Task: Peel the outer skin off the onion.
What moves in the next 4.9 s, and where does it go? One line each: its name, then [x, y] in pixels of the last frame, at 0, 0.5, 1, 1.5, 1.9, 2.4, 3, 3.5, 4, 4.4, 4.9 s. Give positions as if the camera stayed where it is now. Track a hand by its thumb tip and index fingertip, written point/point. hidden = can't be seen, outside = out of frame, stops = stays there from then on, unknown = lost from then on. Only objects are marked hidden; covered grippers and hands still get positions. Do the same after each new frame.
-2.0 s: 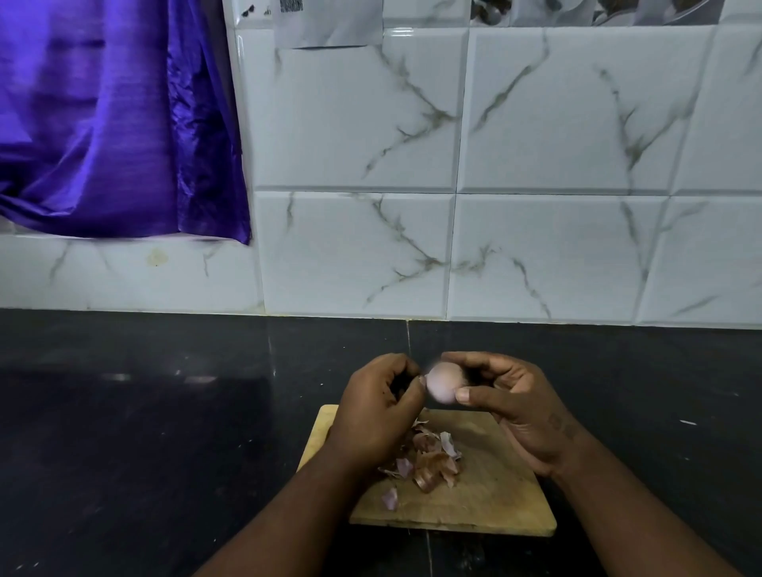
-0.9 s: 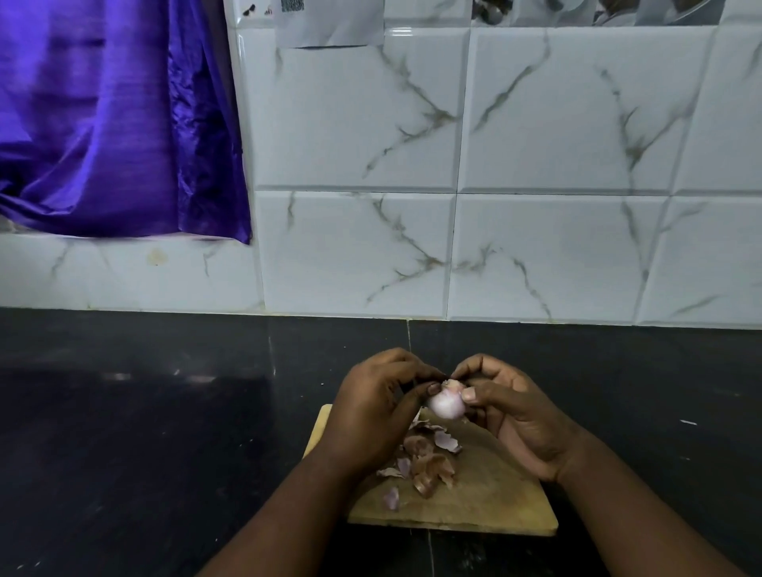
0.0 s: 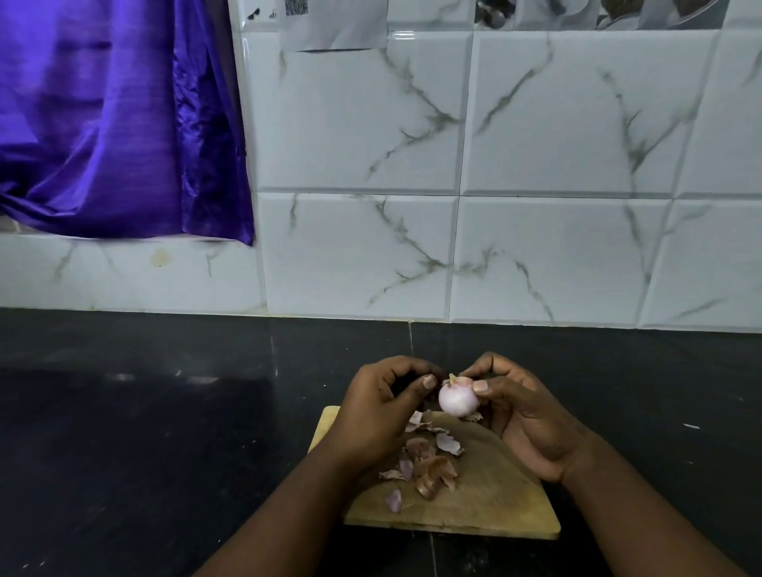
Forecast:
small pale pink onion: [458, 396] [454, 410] [451, 405] [448, 402] [438, 396] [436, 393] [444, 389] [442, 400] [442, 423] stops
left hand: [425, 382]/[439, 380] [434, 391]/[439, 391] [422, 378]/[433, 385] [423, 385]/[432, 387] [409, 374]/[419, 382] [407, 374]/[416, 380] [398, 373]/[407, 385] [414, 410]/[427, 404] [434, 401]/[441, 393] [437, 405]/[442, 398] [436, 402]/[439, 401]
right hand: [475, 391]/[467, 383] [465, 404]/[459, 392] [464, 412]/[458, 385] [462, 413]/[452, 383] [452, 404]/[452, 384] [451, 389]/[452, 382] [461, 387]/[458, 379] [458, 396]/[458, 390] [449, 410]/[447, 408] [450, 410]/[444, 410] [451, 405]/[437, 404]

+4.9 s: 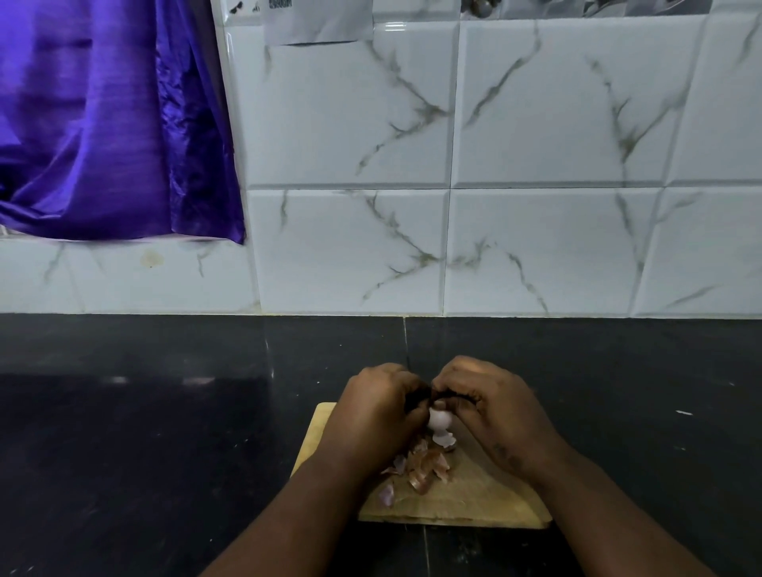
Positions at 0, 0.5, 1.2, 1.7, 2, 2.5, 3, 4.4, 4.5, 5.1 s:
small pale pink onion: [439, 416] [432, 401] [437, 396] [439, 408] [439, 400] [430, 387] [436, 378] [431, 383] [430, 381] [437, 373]
left hand: [427, 396]/[431, 394] [415, 372]/[423, 367] [427, 383]/[429, 367] [437, 391]/[435, 371] [429, 384]/[430, 386] [412, 369]/[413, 374] [401, 386]/[395, 400] [432, 379]/[412, 401] [430, 377]/[413, 401] [410, 390]/[402, 412]
right hand: [443, 398]/[428, 397] [442, 392]/[439, 388] [442, 388]/[444, 383] [439, 395]/[438, 394] [440, 387]/[439, 389] [441, 381]/[439, 377] [450, 375]/[450, 369] [442, 382]/[442, 379] [440, 383]/[441, 379] [449, 364]/[452, 362]

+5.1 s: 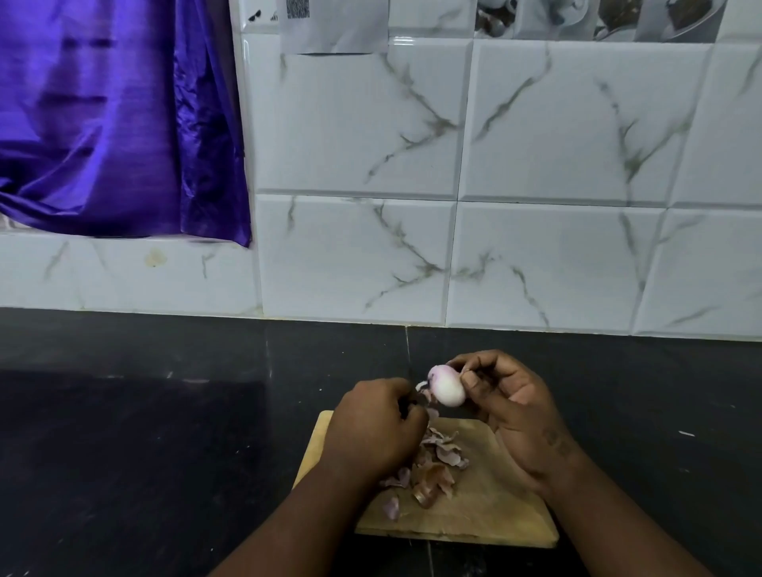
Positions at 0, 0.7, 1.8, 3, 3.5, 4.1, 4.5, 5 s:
small pale pink onion: [446, 385] [440, 400] [453, 375] [432, 382] [443, 377] [443, 383] stops
left hand: [416, 401]/[408, 424] [426, 386]/[418, 411] [448, 397]/[436, 366] [407, 379]/[412, 379] [439, 396]/[429, 368] [417, 381]/[428, 387] [432, 396]/[432, 375] [425, 390]/[429, 389]
right hand: [459, 378]/[461, 375] [450, 396]/[451, 391] [472, 369]/[466, 364] [451, 383]/[449, 380] [462, 374]/[455, 373] [459, 378]/[451, 379] [465, 384]/[452, 381] [464, 375]/[459, 379]

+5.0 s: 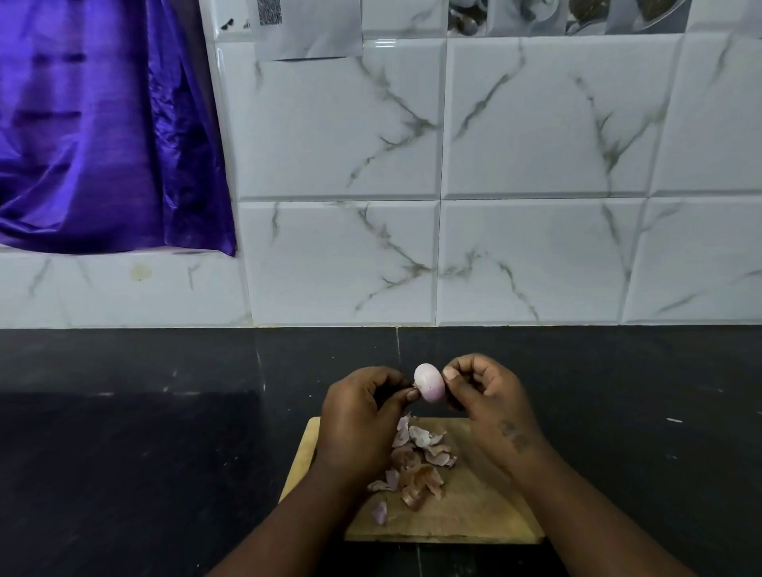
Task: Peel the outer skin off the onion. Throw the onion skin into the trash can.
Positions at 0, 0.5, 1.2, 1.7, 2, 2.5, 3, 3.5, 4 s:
small pale pink onion: [430, 383] [442, 388] [428, 397] [420, 387] [422, 385] [420, 395] [425, 391] [415, 388] [423, 396]
left hand: [411, 392]/[415, 390] [404, 400]/[419, 403] [446, 421]/[421, 373] [432, 407]/[418, 375] [430, 410]/[416, 372] [431, 418]/[419, 375] [433, 405]/[412, 364] [399, 375]/[411, 383] [381, 375]/[441, 402]
right hand: [449, 374]/[445, 378] [458, 375]/[455, 376] [441, 380]/[438, 386] [457, 386]/[454, 387] [447, 404]/[426, 404] [437, 397]/[434, 385] [443, 383]/[439, 391] [429, 387]/[421, 396] [434, 410]/[408, 408]

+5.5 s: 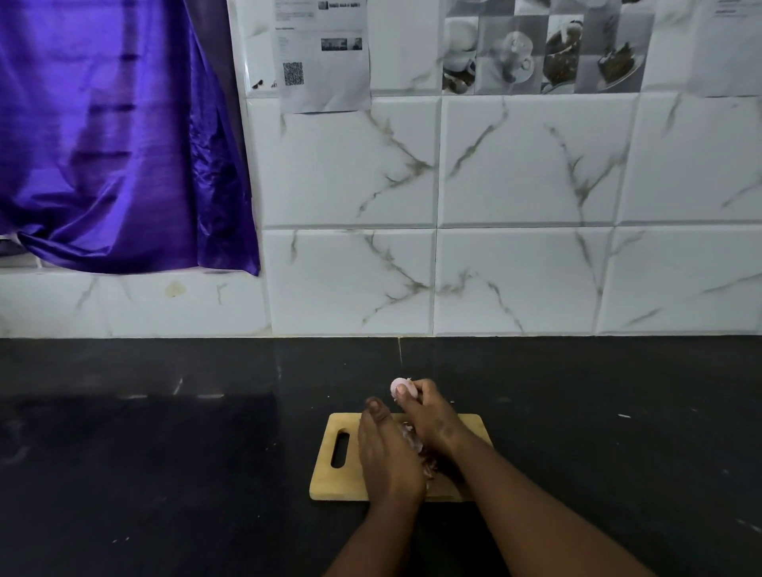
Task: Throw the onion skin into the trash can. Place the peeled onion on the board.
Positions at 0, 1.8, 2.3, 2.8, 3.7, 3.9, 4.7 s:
small pale pink onion: [404, 389] outside outside [389, 429] [383, 485] outside outside
pile of onion skins: [418, 452] outside outside stops
right hand: [395, 385]/[403, 391] outside unknown

